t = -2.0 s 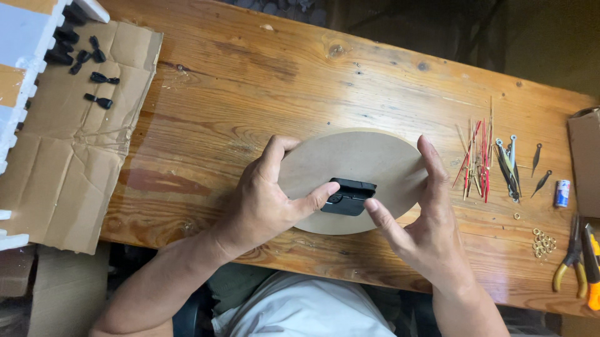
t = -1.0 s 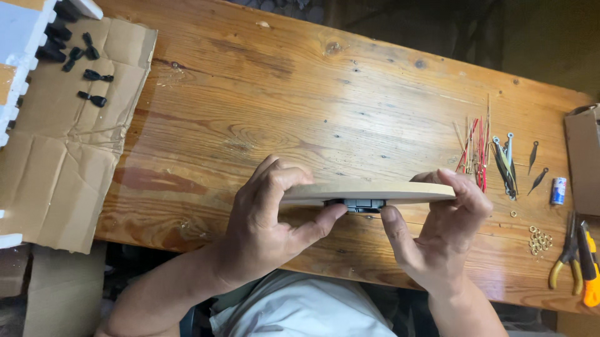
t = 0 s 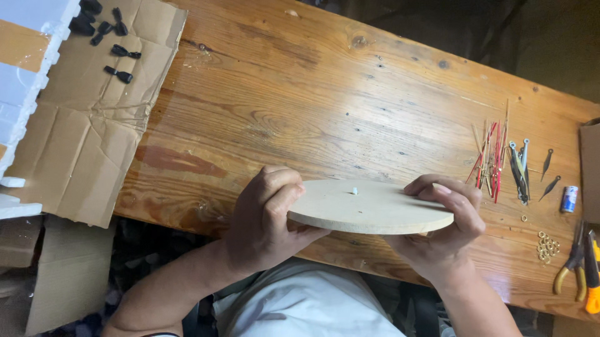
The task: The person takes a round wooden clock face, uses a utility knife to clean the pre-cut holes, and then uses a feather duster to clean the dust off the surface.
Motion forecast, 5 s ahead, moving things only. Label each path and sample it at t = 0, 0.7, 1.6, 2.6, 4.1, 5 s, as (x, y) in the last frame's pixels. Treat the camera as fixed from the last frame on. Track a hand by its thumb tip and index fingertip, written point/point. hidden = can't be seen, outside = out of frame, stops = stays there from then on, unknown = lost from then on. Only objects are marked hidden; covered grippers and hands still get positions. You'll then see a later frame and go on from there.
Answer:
round wooden clock face: (367, 206) (361, 208) (359, 227) (386, 216) (389, 210) (389, 212)
left hand: (337, 226)/(300, 192) (328, 219)/(298, 195) (291, 237)/(294, 230) (359, 223)/(332, 216) (369, 223)/(330, 203) (368, 223)/(335, 208)
right hand: (384, 221)/(441, 208) (392, 233)/(436, 227) (428, 258)/(430, 254) (406, 250)/(449, 234) (402, 222)/(454, 223) (393, 212)/(449, 225)

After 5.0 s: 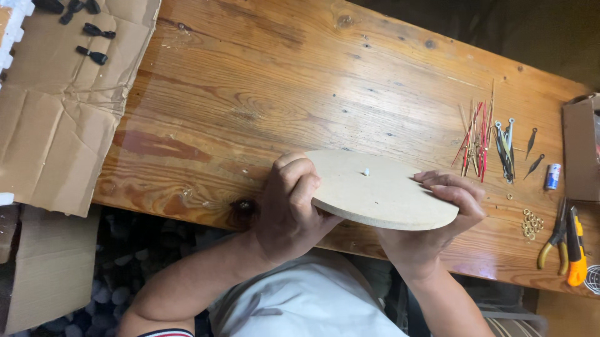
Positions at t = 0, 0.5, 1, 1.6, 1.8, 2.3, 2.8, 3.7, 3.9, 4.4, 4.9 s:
round wooden clock face: (377, 189) (374, 188) (365, 209) (366, 205) (361, 199) (357, 218) (370, 185) (367, 189) (369, 184) stops
left hand: (357, 202)/(322, 185) (354, 200)/(316, 182) (332, 221)/(304, 217) (311, 208)/(301, 206) (298, 194)/(293, 198) (296, 235)/(301, 248) (289, 195)/(300, 148) (352, 216)/(355, 179) (355, 213)/(357, 173) (358, 211)/(363, 180) (358, 206)/(360, 185)
right hand: (380, 189)/(436, 200) (378, 190)/(436, 199) (423, 232)/(440, 222) (419, 222)/(444, 222) (454, 247)/(484, 201) (420, 207)/(392, 199) (429, 195)/(407, 187) (409, 197)/(406, 188) (410, 191)/(411, 177) (390, 200)/(403, 177) (382, 208)/(380, 193)

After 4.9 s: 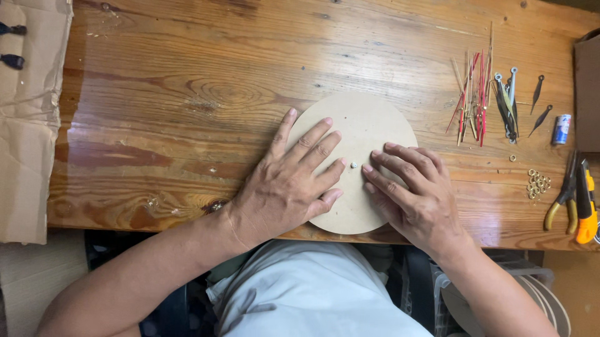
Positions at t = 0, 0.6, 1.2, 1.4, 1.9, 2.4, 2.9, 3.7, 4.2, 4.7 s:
left hand: (342, 192)/(341, 169) (342, 191)/(347, 168) (309, 168)/(346, 158) (335, 184)/(351, 157) (344, 189)/(350, 158) (344, 184)/(338, 175) (336, 183)/(340, 179) (348, 188)/(355, 171) (356, 173)/(348, 181) (354, 173)/(346, 181)
right hand: (369, 191)/(364, 175) (368, 186)/(364, 168) (374, 209)/(365, 192) (365, 211)/(361, 194) (370, 214)/(355, 190) (374, 210)/(357, 192) (378, 214)/(354, 192) (523, 195)/(528, 194) (526, 212)/(533, 211) (533, 209)/(536, 212)

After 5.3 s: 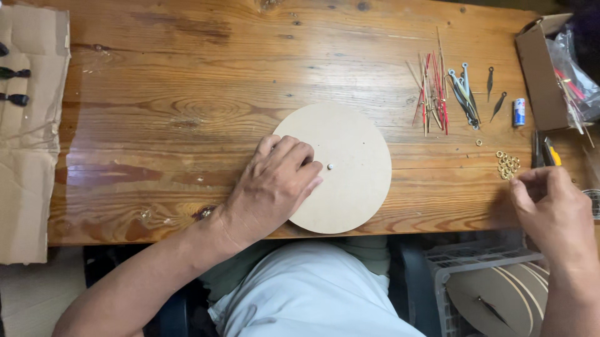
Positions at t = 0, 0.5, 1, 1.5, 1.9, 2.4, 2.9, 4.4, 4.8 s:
brass washer: hidden (357, 163) (333, 161) stops
small brass nut: hidden hidden hidden hidden hidden hidden hidden (400, 154) (339, 162)
left hand: (317, 180)/(311, 180) (324, 182)/(313, 181) (324, 178)/(321, 173) (324, 181)/(323, 176) (325, 186)/(324, 178) (326, 191)/(325, 180) (325, 191)/(327, 179) (346, 260)/(335, 196) (337, 244)/(333, 195)
right hand: (516, 188)/(529, 188) (364, 172)/(357, 163) (341, 172)/(344, 159) (339, 173)/(339, 163) (344, 174)/(341, 167) (340, 178)/(337, 172) (502, 154)/(510, 153) (406, 164)/(405, 155) (345, 170)/(344, 164)

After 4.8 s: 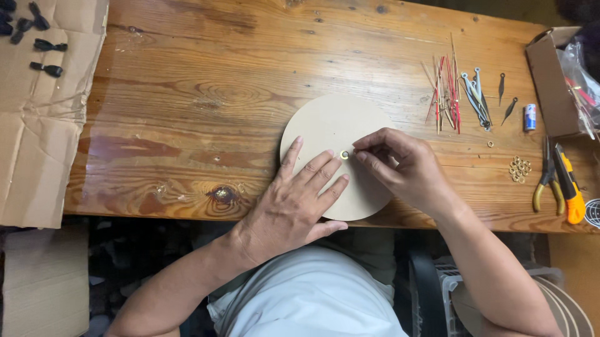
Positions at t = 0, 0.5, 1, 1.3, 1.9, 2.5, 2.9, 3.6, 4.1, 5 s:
right hand: (359, 160)/(358, 154) (349, 164)/(348, 157) (357, 160)/(355, 154) (356, 162)/(351, 152) (363, 165)/(350, 149) (354, 164)/(340, 148) (346, 163)/(337, 148) (361, 157)/(356, 150) (355, 168)/(345, 163) (352, 165)/(342, 160)

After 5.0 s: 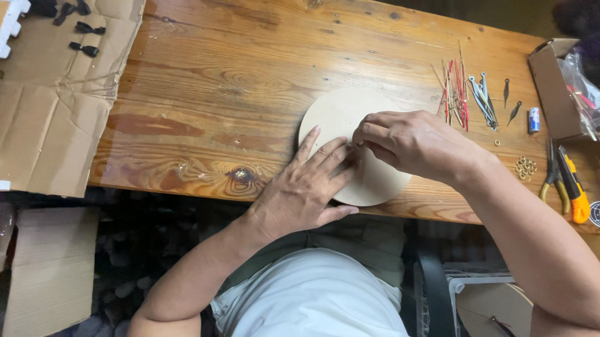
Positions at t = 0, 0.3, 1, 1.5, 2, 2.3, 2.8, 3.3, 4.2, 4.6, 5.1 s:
right hand: (368, 152)/(358, 147) (365, 153)/(356, 147) (364, 153)/(362, 151) (365, 149)/(365, 146) (372, 147)/(369, 139) (363, 152)/(375, 152) (362, 152)/(372, 147) (367, 148)/(367, 143) (369, 154)/(371, 151) (361, 152)/(365, 150) (363, 154)/(360, 151)

